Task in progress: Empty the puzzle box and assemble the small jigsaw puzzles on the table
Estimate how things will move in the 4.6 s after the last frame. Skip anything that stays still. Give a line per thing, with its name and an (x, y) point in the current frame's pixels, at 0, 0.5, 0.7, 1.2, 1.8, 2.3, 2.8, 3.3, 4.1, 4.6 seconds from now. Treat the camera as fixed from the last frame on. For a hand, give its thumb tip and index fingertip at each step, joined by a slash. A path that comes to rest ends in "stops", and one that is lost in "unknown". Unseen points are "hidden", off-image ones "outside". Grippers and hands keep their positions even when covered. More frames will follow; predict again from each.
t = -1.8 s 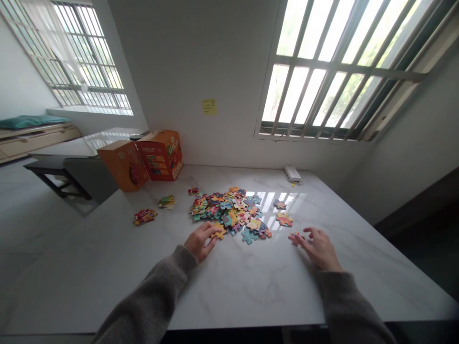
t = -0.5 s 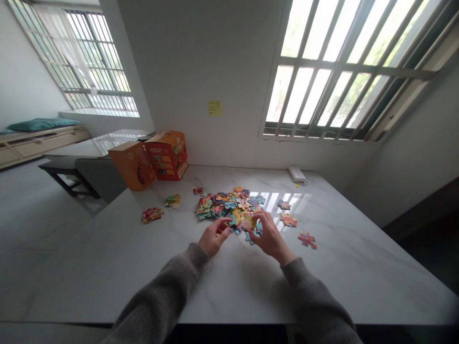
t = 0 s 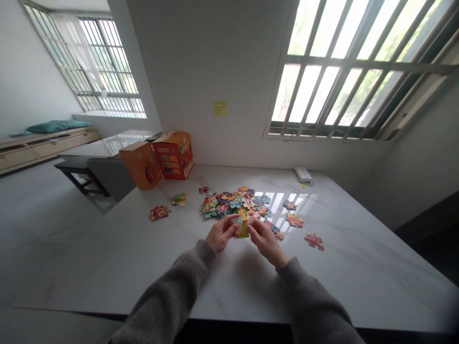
yellow and pale pink puzzle piece: (242, 227) (241, 224) (240, 224) (233, 220) (156, 211) stops
golden yellow puzzle piece: (229, 229) (229, 229) (229, 229) (229, 229) (229, 229) (229, 229) (227, 227) (238, 227) (179, 198) (179, 199)
left hand: (238, 225)/(239, 216) (236, 226)/(237, 219) (237, 231)/(236, 214) (230, 228)/(230, 212) (158, 214)/(152, 209) (182, 212)/(181, 208) (223, 237)/(225, 224) (233, 234)/(233, 220) (175, 198)/(174, 197) (201, 198)/(205, 193)
right hand: (248, 225)/(251, 232) (242, 230)/(244, 236) (242, 230)/(243, 237) (246, 227)/(245, 232) (245, 231)/(242, 228) (249, 227)/(245, 225) (247, 229)/(243, 227) (244, 228)/(245, 238) (245, 229)/(241, 227) (244, 232)/(240, 228)

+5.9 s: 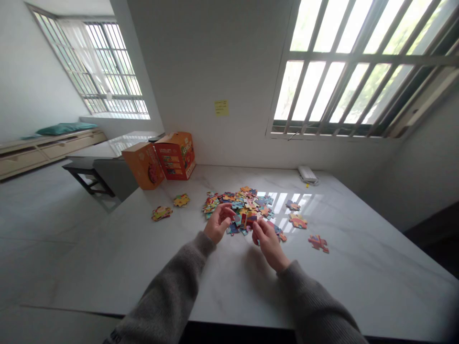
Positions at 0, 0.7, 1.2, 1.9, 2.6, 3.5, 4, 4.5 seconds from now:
dark red puzzle piece with yellow stripe: (247, 219) (244, 224) (242, 222) (240, 226) (179, 199) stops
red, white and green puzzle piece: hidden hidden hidden hidden hidden (212, 197) (209, 191) (221, 209)
left hand: (231, 220)/(232, 208) (242, 236)/(242, 218) (240, 232)/(240, 214) (241, 236)/(242, 217) (181, 201)/(176, 197) (216, 197)/(212, 196) (214, 195)/(213, 189) (230, 212)/(226, 213)
right hand: (254, 222)/(255, 231) (254, 223)/(252, 232) (251, 225)/(250, 234) (251, 225)/(251, 237) (248, 229)/(246, 228) (249, 229)/(245, 228) (249, 228)/(245, 228) (244, 225)/(241, 229)

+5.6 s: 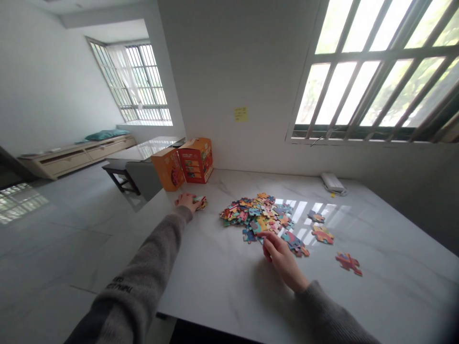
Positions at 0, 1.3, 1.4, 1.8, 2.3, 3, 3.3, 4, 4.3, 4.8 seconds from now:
red, white and green puzzle piece: (196, 201) (175, 208) (175, 209) (176, 209) (182, 213) (176, 213) (178, 214) hidden hidden hidden
left hand: (201, 202)/(196, 198) (176, 212)/(172, 208) (176, 213)/(172, 208) (177, 214)/(173, 207) (183, 217)/(180, 208) (177, 215)/(173, 210) (179, 217)/(174, 213) (198, 209)/(195, 205) (198, 209)/(194, 206) (196, 207)/(194, 203)

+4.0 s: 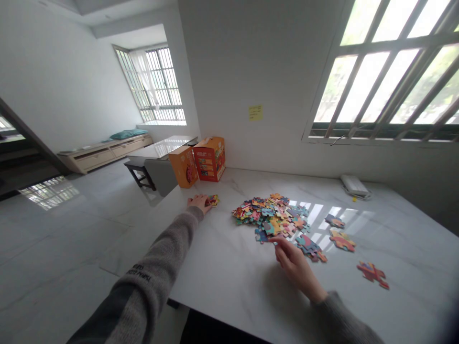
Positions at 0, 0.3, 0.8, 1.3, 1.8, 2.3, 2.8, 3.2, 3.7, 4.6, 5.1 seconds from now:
dark red puzzle piece with yellow stripe: (211, 200) (210, 201) (210, 200) (200, 202) (195, 209) stops
multicolored striped puzzle piece: hidden hidden hidden hidden hidden hidden (246, 206) (278, 237) (271, 242) (278, 234) (279, 234)
left hand: (212, 206)/(209, 202) (212, 207)/(208, 204) (210, 204)/(208, 200) (200, 208)/(198, 197) (191, 214)/(192, 211) (235, 215)/(236, 211) (246, 210)/(246, 206) (276, 246)/(275, 231) (270, 233)/(270, 231) (264, 227)/(263, 226) (274, 245)/(272, 227)
right hand: (276, 247)/(269, 242) (276, 247)/(269, 242) (275, 248)/(267, 242) (274, 249)/(266, 244) (273, 250)/(266, 245) (274, 250)/(267, 244) (275, 250)/(267, 246) (284, 236)/(281, 241) (279, 239)/(280, 248) (284, 238)/(284, 248) (284, 239)/(282, 248)

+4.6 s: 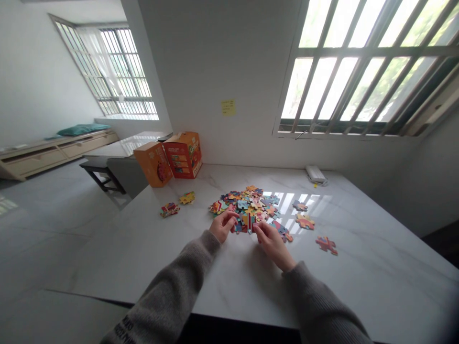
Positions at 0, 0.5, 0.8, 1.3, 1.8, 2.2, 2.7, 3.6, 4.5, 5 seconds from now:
multicolored striped puzzle piece: (248, 222) (249, 222) (250, 223) (314, 227) (326, 244) stops
orange, red and teal puzzle piece: hidden hidden (217, 207) (217, 207) (217, 207) (216, 208) (234, 213) (243, 214) (237, 222) (167, 207)
left hand: (237, 217)/(237, 217) (246, 233)/(245, 216) (245, 233)/(245, 216) (241, 228)/(244, 223) (237, 225)/(241, 224) (220, 213)/(217, 205) (231, 221)/(231, 217) (240, 219)/(239, 213) (239, 230)/(240, 212) (166, 210)/(160, 205)
right hand: (255, 226)/(256, 235) (255, 226)/(254, 235) (254, 227)/(255, 236) (320, 229)/(317, 238) (332, 241)/(344, 244) (274, 229)/(269, 227) (241, 214)/(240, 207) (247, 217)/(247, 210) (243, 219)/(250, 230) (244, 222)/(241, 224)

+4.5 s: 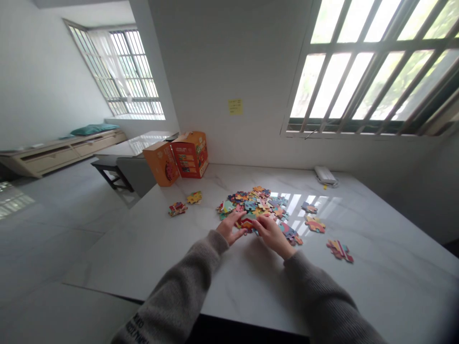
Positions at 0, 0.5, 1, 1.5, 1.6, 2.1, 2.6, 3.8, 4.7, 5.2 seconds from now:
orange, red and teal puzzle piece: (246, 223) (175, 206) stops
red and lime puzzle piece with white markings: hidden (246, 218) (245, 218) (242, 220) (243, 218) (245, 222) (244, 223) (313, 230) (339, 250) (339, 250)
left hand: (247, 231)/(248, 213) (174, 209)/(168, 204) (213, 214)/(215, 211) (239, 223)/(238, 217) (239, 217)/(237, 214) (239, 217)/(237, 218) (238, 216)/(237, 214) (235, 216)/(236, 214) (223, 212)/(221, 204) (228, 218)/(224, 213)
right hand: (252, 220)/(259, 231) (253, 223)/(249, 224) (251, 219)/(248, 215) (248, 219)/(249, 221) (250, 217)/(250, 224) (254, 216)/(254, 225) (252, 219)/(255, 231) (321, 232)/(319, 240) (299, 240)/(297, 237) (253, 224)/(248, 221)

